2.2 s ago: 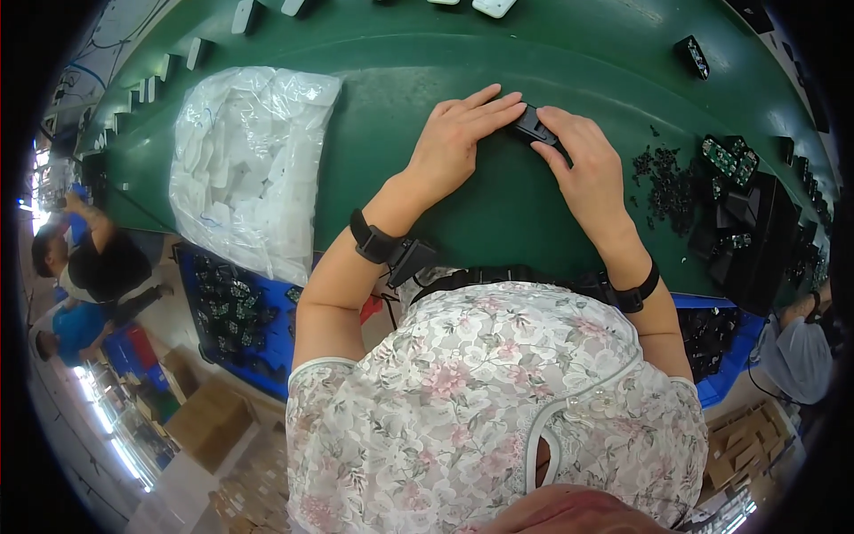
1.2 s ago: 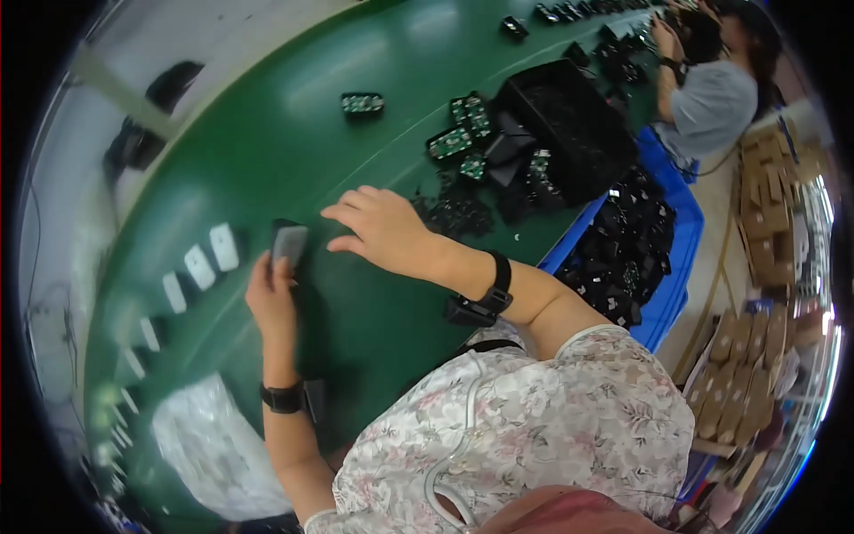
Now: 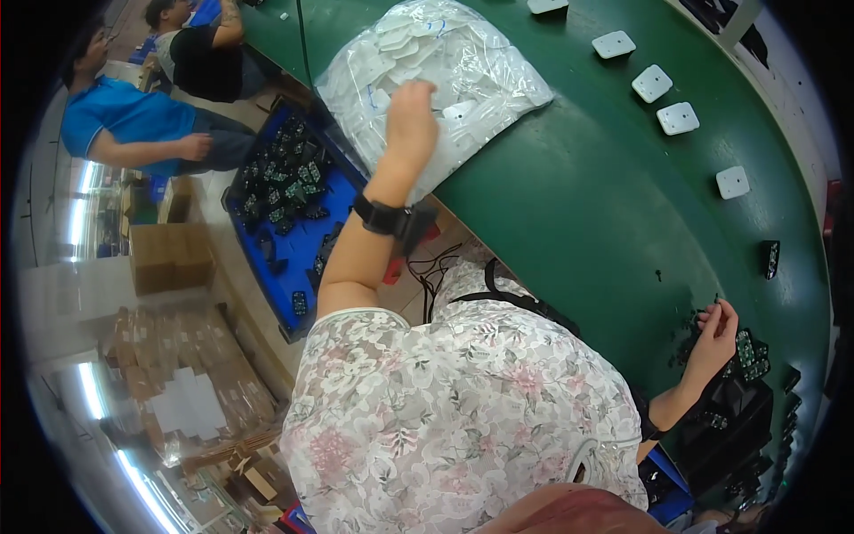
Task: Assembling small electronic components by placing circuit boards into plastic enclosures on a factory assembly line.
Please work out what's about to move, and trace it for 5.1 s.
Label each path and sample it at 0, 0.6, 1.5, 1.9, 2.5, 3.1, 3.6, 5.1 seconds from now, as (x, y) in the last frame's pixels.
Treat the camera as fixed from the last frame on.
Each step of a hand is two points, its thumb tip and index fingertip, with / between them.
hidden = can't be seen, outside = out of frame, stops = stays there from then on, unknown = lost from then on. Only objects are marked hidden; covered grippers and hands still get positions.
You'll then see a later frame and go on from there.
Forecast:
black enclosure with green circuit board: (770, 258) (770, 258) (770, 258) (770, 258) (770, 258) (770, 258) (755, 226) (647, 227)
white plastic cover plate: hidden hidden (639, 252) (649, 240) (648, 241) (647, 252) (637, 207) hidden
small black plastic pin: (717, 298) (694, 279) (642, 242) (643, 240) (635, 242) (640, 245) (640, 200) hidden
left hand: (432, 99)/(438, 88) (423, 82)/(415, 64) (632, 244)/(640, 238) (633, 240)/(644, 219) (631, 242)/(640, 231) (638, 241)/(649, 226) (646, 191)/(653, 172) (608, 202)/(650, 212)
right hand: (716, 307)/(717, 298) (691, 282)/(692, 279) (652, 251)/(658, 249) (649, 252)/(654, 255) (639, 249)/(642, 254) (647, 258)/(659, 256) (748, 224)/(768, 223) (652, 248)/(662, 222)

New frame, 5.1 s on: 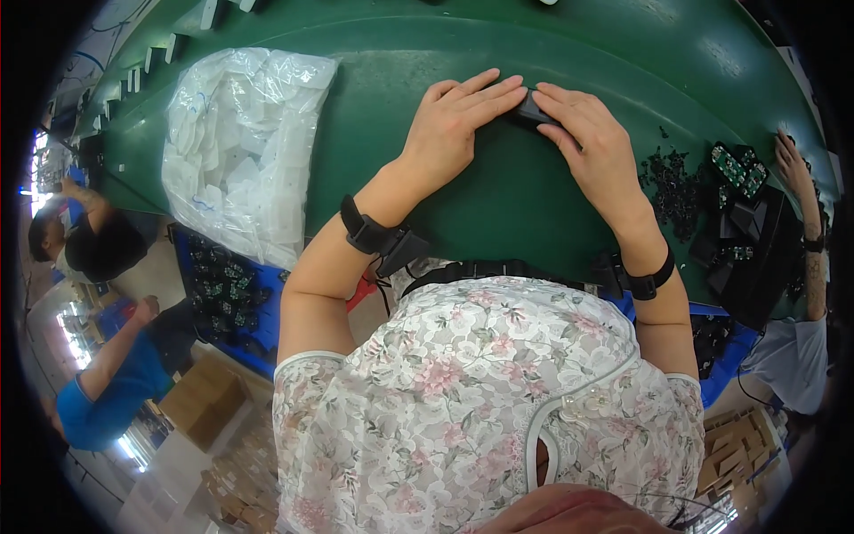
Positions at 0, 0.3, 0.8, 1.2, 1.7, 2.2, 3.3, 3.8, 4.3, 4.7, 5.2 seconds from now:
black enclosure with green circuit board: (530, 108) (526, 106) (535, 107) (619, 57) hidden hidden (607, 91) (589, 127) (584, 125) (579, 123) (549, 139)
white plastic cover plate: hidden hidden hidden (622, 70) (620, 17) (620, 15) (612, 91) (599, 127) (583, 138) (574, 149) (554, 142)
left hand: (469, 114)/(520, 92) (469, 118)/(518, 96) (504, 123)/(522, 84) (602, 72)/(587, 56) (602, 9)/(582, 10) (608, 47)/(594, 24) (591, 109)/(592, 66) (568, 148)/(575, 98) (566, 146)/(572, 109) (556, 149)/(563, 106) (510, 150)/(541, 122)
right hand: (548, 127)/(539, 94) (548, 128)/(533, 96) (552, 108)/(539, 76) (624, 75)/(627, 47) (535, 186)/(542, 167) (564, 167)/(572, 160) (629, 123)/(628, 79) (614, 165)/(612, 119) (597, 174)/(589, 135) (608, 148)/(593, 108) (552, 149)/(555, 98)

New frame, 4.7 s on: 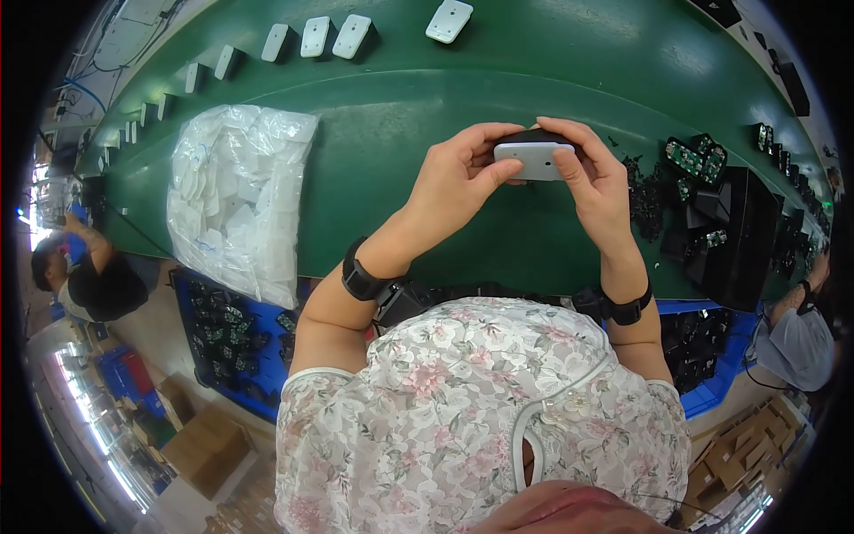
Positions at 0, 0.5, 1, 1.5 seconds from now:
black enclosure with green circuit board: (532, 139) (513, 159) (551, 128) (551, 128)
white plastic cover plate: (532, 162) (518, 161) (506, 160) (490, 177)
left hand: (517, 165)/(519, 128) (483, 175)/(505, 145) (498, 173)/(501, 132) (496, 170)/(487, 142)
right hand: (559, 154)/(544, 125) (518, 167)/(515, 123) (564, 140)/(577, 115) (532, 189)/(540, 178)

